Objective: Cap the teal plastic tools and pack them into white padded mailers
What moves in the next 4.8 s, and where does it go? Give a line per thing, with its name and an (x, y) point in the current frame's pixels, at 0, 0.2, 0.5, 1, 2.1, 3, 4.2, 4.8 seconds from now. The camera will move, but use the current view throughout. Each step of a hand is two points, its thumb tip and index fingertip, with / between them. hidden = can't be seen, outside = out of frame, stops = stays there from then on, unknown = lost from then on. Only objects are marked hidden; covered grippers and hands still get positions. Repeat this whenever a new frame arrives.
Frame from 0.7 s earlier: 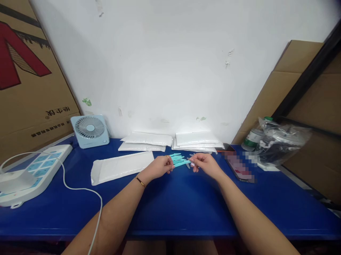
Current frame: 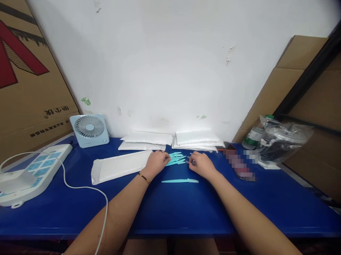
teal plastic tool: hidden hidden hidden (174, 159) (178, 162) (180, 178) stops
teal plastic tool: hidden hidden hidden hidden hidden (175, 163) (179, 174) (179, 174)
clear plastic cap: (190, 161) (191, 177) (188, 198) (184, 170) (189, 159) hidden hidden hidden
left hand: (170, 159)/(169, 160) (171, 156)/(171, 159) (173, 158)/(172, 160) (174, 158)/(173, 161) (178, 162)/(177, 166) (171, 162)/(171, 165) (175, 167)/(176, 165) (172, 160)/(171, 164)
right hand: (192, 162)/(191, 164) (197, 157)/(196, 157) (193, 170)/(191, 170) (188, 175)/(184, 172) (191, 154)/(193, 159) (199, 155)/(198, 154) (196, 161)/(197, 162) (195, 156)/(193, 156)

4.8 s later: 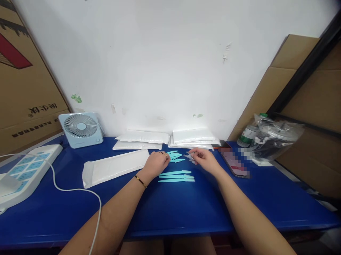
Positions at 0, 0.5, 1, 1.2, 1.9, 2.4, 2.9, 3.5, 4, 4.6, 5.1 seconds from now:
teal plastic tool: (172, 161) (175, 159) (174, 170) (174, 170) (174, 170) (174, 170) (174, 170) (174, 170) hidden hidden hidden
teal plastic tool: hidden hidden hidden (170, 161) (173, 156) (171, 157) (171, 156) (177, 156) (175, 170) (174, 171) hidden
left hand: (169, 159)/(168, 163) (170, 159)/(171, 162) (170, 162)/(172, 160) (170, 161)/(168, 162) (170, 156)/(170, 158) (169, 154)/(168, 156) (169, 154)/(168, 156) (173, 156)/(173, 159) (172, 165)/(172, 166) (164, 157)/(165, 158) (164, 150)/(165, 154)
right hand: (191, 155)/(190, 155) (189, 154)/(190, 158) (198, 163)/(197, 162) (198, 164)/(197, 165) (194, 154)/(193, 152) (180, 168)/(177, 165) (181, 163)/(179, 163) (190, 149)/(192, 148) (196, 159)/(195, 159) (192, 157)/(191, 158) (192, 153)/(191, 152)

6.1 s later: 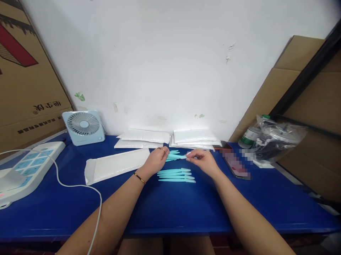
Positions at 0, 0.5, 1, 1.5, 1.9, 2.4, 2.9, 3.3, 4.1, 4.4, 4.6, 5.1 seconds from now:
teal plastic tool: (174, 157) (174, 170) hidden hidden hidden hidden hidden hidden hidden hidden hidden hidden
teal plastic tool: hidden (170, 159) (172, 157) (175, 158) (175, 166) (175, 166) (175, 166) hidden hidden hidden hidden hidden
teal plastic tool: hidden hidden hidden hidden (169, 159) (172, 156) (175, 156) (176, 166) hidden hidden hidden hidden
teal plastic tool: hidden hidden hidden hidden hidden hidden hidden hidden (166, 160) (164, 170) (164, 170) (166, 162)
left hand: (168, 152)/(169, 157) (165, 158)/(166, 159) (166, 153)/(166, 156) (169, 156)/(169, 159) (167, 160)/(167, 160) (168, 155)/(168, 159) (169, 156)/(169, 159) (174, 164)/(174, 164) (165, 157)/(164, 159) (169, 156)/(169, 157) (169, 164)/(166, 165) (163, 163)/(164, 165)
right hand: (188, 159)/(188, 158) (197, 160)/(195, 158) (195, 160)/(193, 160) (190, 162)/(189, 163) (191, 158)/(189, 156) (193, 151)/(191, 151) (191, 152)/(191, 154) (196, 150)/(195, 153) (192, 157)/(191, 158) (189, 154)/(188, 154) (189, 155)/(188, 154) (188, 157)/(188, 158)

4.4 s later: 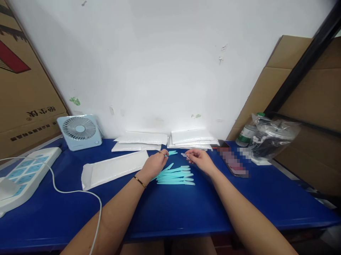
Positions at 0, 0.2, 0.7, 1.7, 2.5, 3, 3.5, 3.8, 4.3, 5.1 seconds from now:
teal plastic tool: (163, 171) (163, 172) (164, 164) (173, 165) (168, 167) (168, 167) hidden hidden hidden hidden
teal plastic tool: hidden hidden hidden hidden (166, 158) (171, 158) (172, 166) hidden hidden hidden
left hand: (167, 157)/(167, 158) (167, 166)/(165, 167) (162, 164)/(163, 167) (171, 163)/(172, 163) (161, 158)/(160, 158) (164, 158)/(164, 159) stops
right hand: (187, 155)/(186, 154) (187, 155)/(186, 155) (187, 158)/(186, 159) (184, 162)/(182, 162) (190, 154)/(188, 154) (185, 158)/(183, 158) (188, 161)/(186, 161) (191, 162)/(189, 162) (187, 152)/(189, 153) (187, 158)/(188, 155)

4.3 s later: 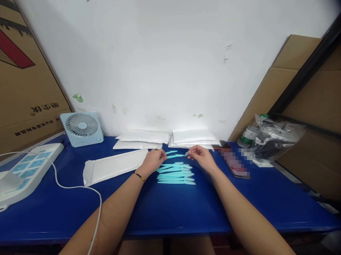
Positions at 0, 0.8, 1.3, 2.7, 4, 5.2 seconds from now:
white padded mailer: (117, 166) (117, 166) (117, 166) (117, 166) (117, 166) (128, 182)
bunch of teal plastic tools: hidden hidden (176, 172) (176, 172) (175, 177) (211, 177)
teal plastic tool: (170, 157) (171, 156) (174, 162) hidden hidden hidden
left hand: (166, 157)/(165, 159) (166, 158)/(165, 159) (168, 158)/(166, 158) (173, 166)/(169, 155) (188, 187)/(184, 182) (152, 190)/(150, 174)
right hand: (189, 152)/(190, 152) (188, 157)/(189, 154) (191, 157)/(191, 154) (182, 162)/(180, 154) (169, 192)/(167, 169) (202, 166)/(202, 169)

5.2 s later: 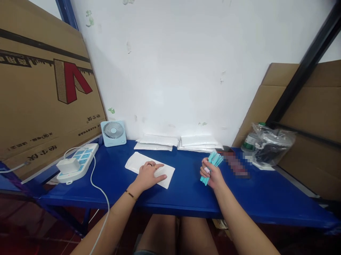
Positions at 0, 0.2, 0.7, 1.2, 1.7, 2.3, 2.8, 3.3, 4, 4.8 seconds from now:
white padded mailer: (150, 169) (151, 175) (155, 183) (156, 177) (169, 174) (171, 171) (171, 169) (177, 159) (181, 150) (191, 134)
bunch of teal plastic tools: (211, 168) (212, 168) (212, 169) (210, 165) (207, 161) (208, 161) (210, 161) (190, 143) hidden hidden
left hand: (167, 176)/(164, 166) (173, 176)/(167, 176) (160, 189)/(162, 159) (166, 183)/(164, 162) (176, 177)/(179, 164) (181, 179)/(183, 161) (177, 175)/(183, 156) (183, 166)/(182, 147) (177, 149)/(184, 143) (175, 148)/(173, 143)
right hand: (204, 160)/(204, 162) (205, 160)/(205, 163) (205, 161)/(205, 164) (207, 153)/(207, 160) (209, 153)/(207, 158) (209, 152)/(205, 159) (214, 151)/(209, 157) (183, 147)/(184, 140) (189, 134)/(189, 130) (205, 122)/(205, 125)

